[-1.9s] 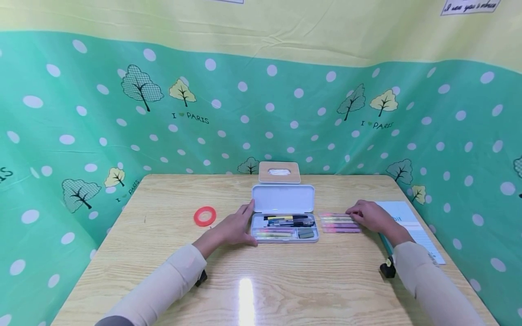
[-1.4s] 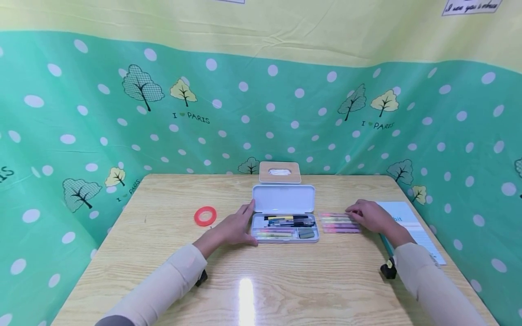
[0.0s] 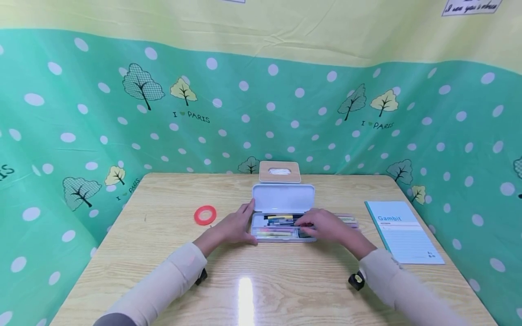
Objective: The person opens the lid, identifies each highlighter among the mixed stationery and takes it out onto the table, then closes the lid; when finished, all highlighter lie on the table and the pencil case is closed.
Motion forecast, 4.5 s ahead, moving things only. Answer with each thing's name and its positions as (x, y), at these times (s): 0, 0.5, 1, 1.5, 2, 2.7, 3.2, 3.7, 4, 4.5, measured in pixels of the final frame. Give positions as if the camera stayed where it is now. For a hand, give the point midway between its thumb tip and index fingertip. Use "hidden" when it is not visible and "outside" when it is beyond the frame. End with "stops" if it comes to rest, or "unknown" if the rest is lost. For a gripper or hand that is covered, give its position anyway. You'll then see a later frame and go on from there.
pale yellow highlighter: (275, 234) (275, 234) (275, 233) (274, 233) (275, 234) (274, 234) (274, 234) (277, 233) (287, 229) (311, 227)
right hand: (296, 230) (286, 236) (285, 238) (285, 237) (287, 240) (286, 240) (287, 240) (291, 236) (301, 231) (323, 230)

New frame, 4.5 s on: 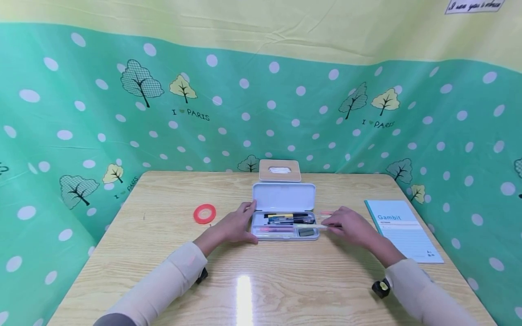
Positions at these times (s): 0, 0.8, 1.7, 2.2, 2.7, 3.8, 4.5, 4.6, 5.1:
pale yellow highlighter: (312, 226) (338, 229) (341, 232) stops
right hand: (323, 229) (349, 233) (353, 235) (352, 233) (335, 227) (290, 232) (285, 238) stops

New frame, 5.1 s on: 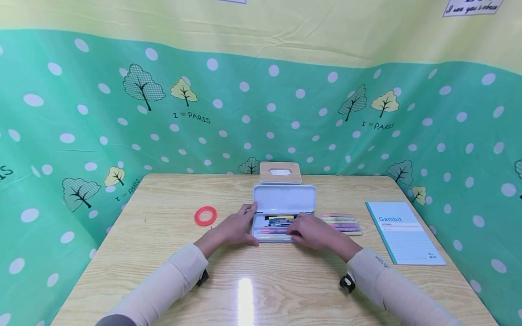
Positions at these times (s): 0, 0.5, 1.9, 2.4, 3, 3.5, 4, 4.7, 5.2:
pale yellow highlighter: (276, 237) (278, 236) (329, 215) (336, 212) stops
right hand: (286, 238) (290, 237) (338, 217) (347, 215) (346, 213) (345, 214) (345, 211) (319, 217) (294, 229)

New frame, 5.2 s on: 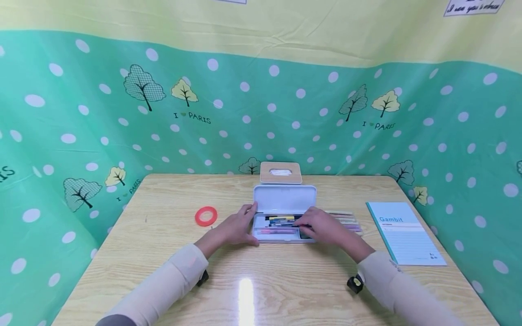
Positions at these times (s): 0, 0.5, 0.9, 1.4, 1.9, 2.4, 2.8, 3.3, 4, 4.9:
pink highlighter: (277, 232) (277, 232) (277, 232) (277, 233) (278, 233) (284, 228) (297, 223) (323, 212) (342, 206) (337, 209)
right hand: (294, 229) (288, 234) (287, 235) (287, 237) (286, 236) (295, 231) (309, 225) (332, 215) (351, 210) (345, 210)

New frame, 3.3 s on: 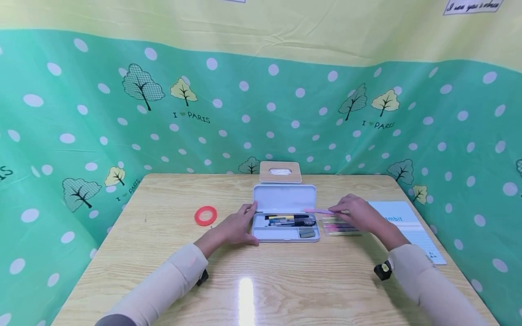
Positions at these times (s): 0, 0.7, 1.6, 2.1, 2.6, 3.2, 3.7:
pink highlighter: (322, 211) (341, 206) (337, 208) stops
right hand: (331, 215) (350, 210) (344, 210) (343, 210) (340, 204) (319, 191) (310, 189)

